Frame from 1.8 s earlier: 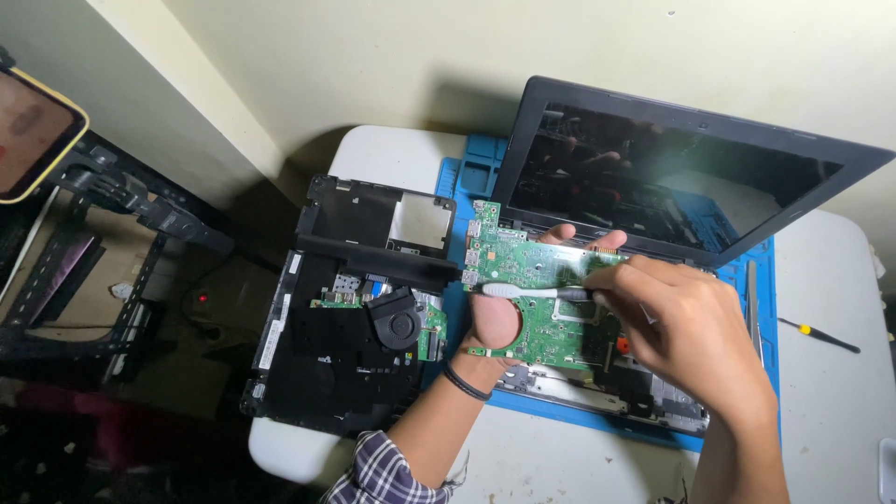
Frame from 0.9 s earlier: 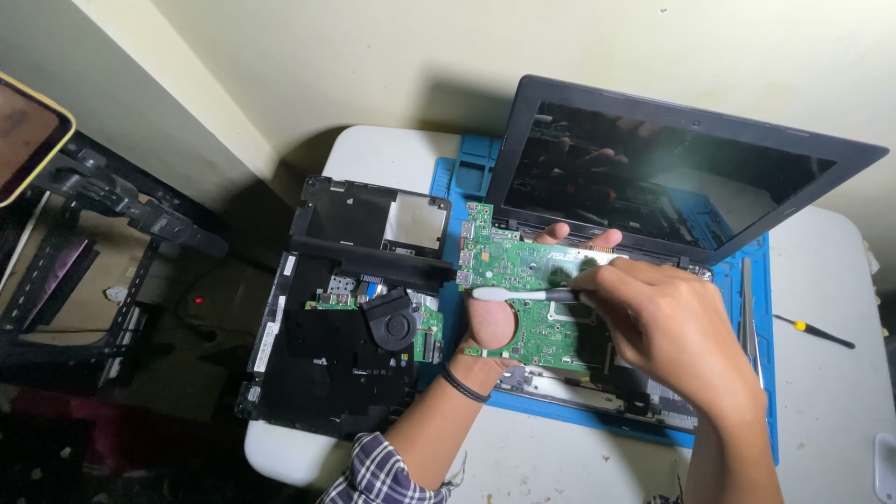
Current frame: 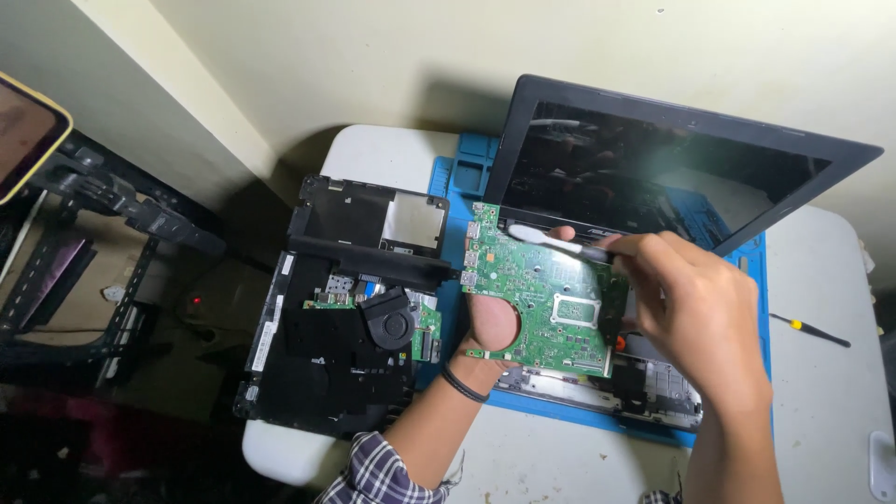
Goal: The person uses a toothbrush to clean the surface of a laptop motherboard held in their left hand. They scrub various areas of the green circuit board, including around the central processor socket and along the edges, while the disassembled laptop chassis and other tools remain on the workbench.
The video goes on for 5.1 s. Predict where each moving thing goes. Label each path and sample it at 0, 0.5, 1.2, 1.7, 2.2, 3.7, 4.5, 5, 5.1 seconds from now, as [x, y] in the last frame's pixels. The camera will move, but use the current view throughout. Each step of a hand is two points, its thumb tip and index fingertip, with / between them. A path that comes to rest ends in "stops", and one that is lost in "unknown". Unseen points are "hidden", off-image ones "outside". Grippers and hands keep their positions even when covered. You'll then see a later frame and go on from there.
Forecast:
white and gray toothbrush: [575, 248] [555, 276] [569, 276] [563, 296] [606, 256] [616, 263] [600, 257] [602, 252] [588, 271]
left hand: [483, 236]/[568, 236] [483, 238]/[569, 235] [481, 234]/[561, 234] [484, 236]/[560, 229] [478, 230]/[558, 229] [504, 236]/[577, 240] stops
right hand: [632, 263]/[614, 264] [613, 278]/[599, 275] [626, 279]/[618, 288] [619, 292]/[617, 302] [658, 272]/[643, 279] [681, 276]/[663, 278] [660, 259]/[636, 257] [666, 261]/[642, 260] [657, 264]/[630, 263]

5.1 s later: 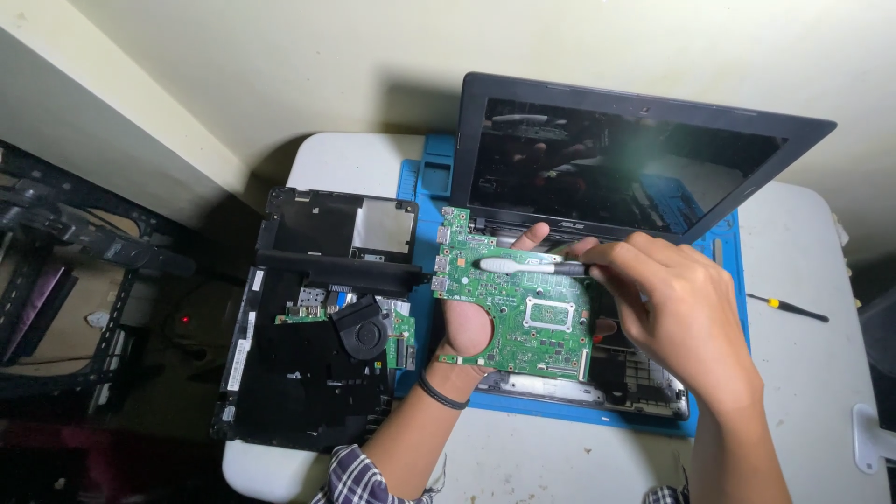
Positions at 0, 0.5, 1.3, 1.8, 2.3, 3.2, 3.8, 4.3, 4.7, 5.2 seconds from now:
white and gray toothbrush: [550, 267] [539, 287] [561, 267] [582, 248] [561, 279] [572, 259] [565, 274] [584, 252] [557, 297] [581, 299]
right hand: [618, 255]/[590, 257] [594, 273]/[580, 266] [618, 269]/[605, 272] [641, 260]/[627, 268] [615, 277]/[605, 281] [630, 268]/[618, 274] [619, 274]/[608, 280] [640, 264]/[624, 271] [609, 285]/[607, 294] [633, 281]/[622, 289]

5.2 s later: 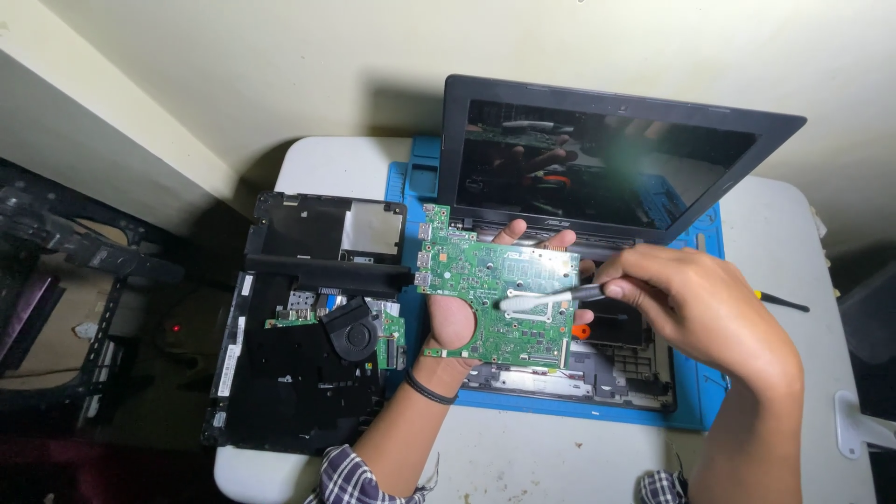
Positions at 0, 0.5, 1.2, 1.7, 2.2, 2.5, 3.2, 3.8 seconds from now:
white and gray toothbrush: [568, 295] [582, 284] [597, 255] [566, 256] [534, 286] [529, 270] [558, 301] [582, 250]
right hand: [618, 276]/[607, 284] [641, 268]/[631, 274] [650, 258]/[637, 267] [616, 264]/[603, 268] [580, 274]/[580, 283] [575, 273]/[577, 278] [608, 285]/[607, 298] [632, 260]/[620, 264]

